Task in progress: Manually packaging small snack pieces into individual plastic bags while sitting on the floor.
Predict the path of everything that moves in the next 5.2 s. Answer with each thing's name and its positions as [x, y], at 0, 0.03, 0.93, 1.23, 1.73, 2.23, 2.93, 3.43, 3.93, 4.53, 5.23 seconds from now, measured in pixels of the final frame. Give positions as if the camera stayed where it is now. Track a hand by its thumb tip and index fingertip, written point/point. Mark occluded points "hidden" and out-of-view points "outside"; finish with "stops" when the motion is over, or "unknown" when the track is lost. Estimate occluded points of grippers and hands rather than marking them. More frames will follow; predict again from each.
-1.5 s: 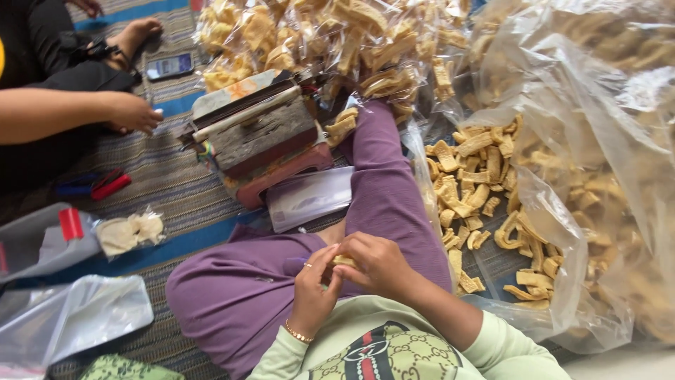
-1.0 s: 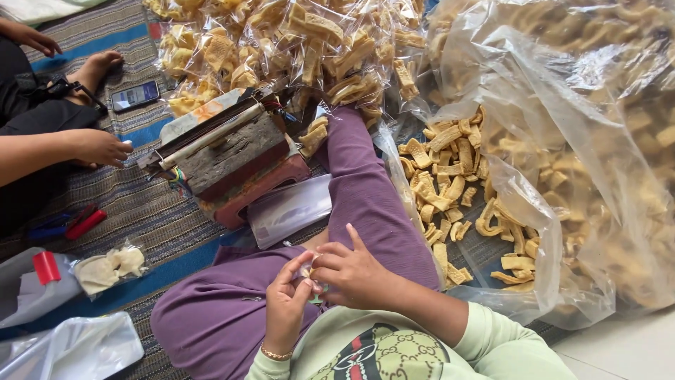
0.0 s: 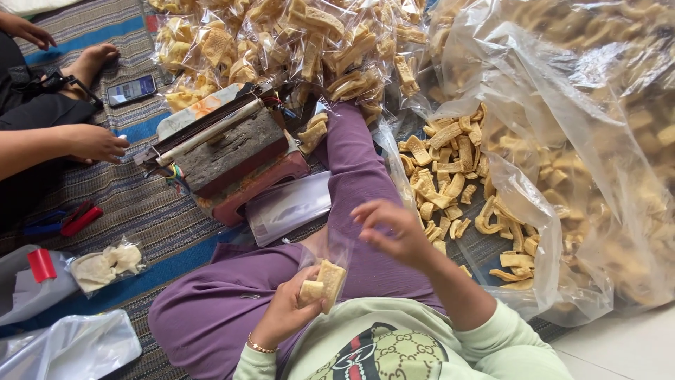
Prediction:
small clear plastic bag with snack pieces: [323, 277] [322, 277] [316, 279] [304, 275] [304, 276] [327, 284] [348, 290] [350, 287] [325, 277] [311, 266] [297, 273]
curved yellow snack piece: hidden hidden hidden hidden [431, 220] [418, 184] [376, 264] [374, 237] [447, 215] hidden hidden
left hand: [326, 307]/[328, 271] [327, 309]/[326, 270] [315, 289]/[320, 260] [299, 284]/[306, 256] [302, 288]/[310, 259] [325, 300]/[329, 264] [350, 316]/[352, 274] [351, 316]/[351, 274] [324, 308]/[325, 264] [322, 296]/[313, 252] [306, 296]/[295, 254]
right hand: [362, 235]/[367, 234] [373, 223]/[374, 220] [421, 237]/[433, 222] [425, 239]/[433, 226] [439, 229]/[441, 223] [428, 197]/[425, 190] [374, 251]/[361, 229] [380, 227]/[378, 204] [454, 205]/[453, 188] [444, 244]/[440, 230] [469, 266]/[459, 251]

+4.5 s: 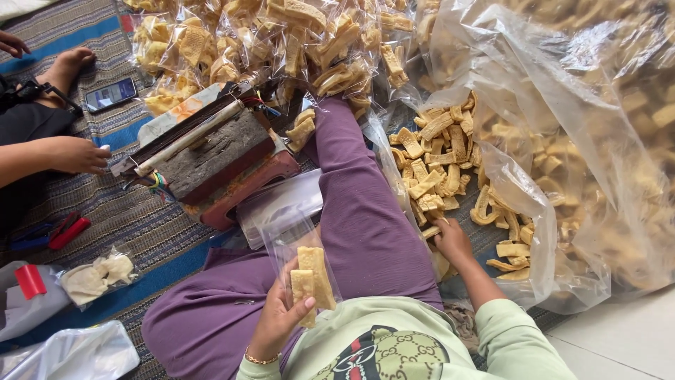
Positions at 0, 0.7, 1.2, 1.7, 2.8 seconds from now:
small clear plastic bag with snack pieces: [304, 270] [289, 278] [300, 286] [325, 291] [339, 302]
long yellow snack piece: hidden hidden [407, 196] [333, 252] [340, 281]
left hand: [315, 301]/[305, 255] [299, 301]/[286, 258] [305, 321]/[294, 270] [321, 332]/[320, 281] [325, 331]/[333, 282]
right hand: [440, 238]/[435, 223] [465, 258]/[454, 243] [424, 185]/[426, 165] [356, 238]/[343, 228] [366, 278]/[357, 273]

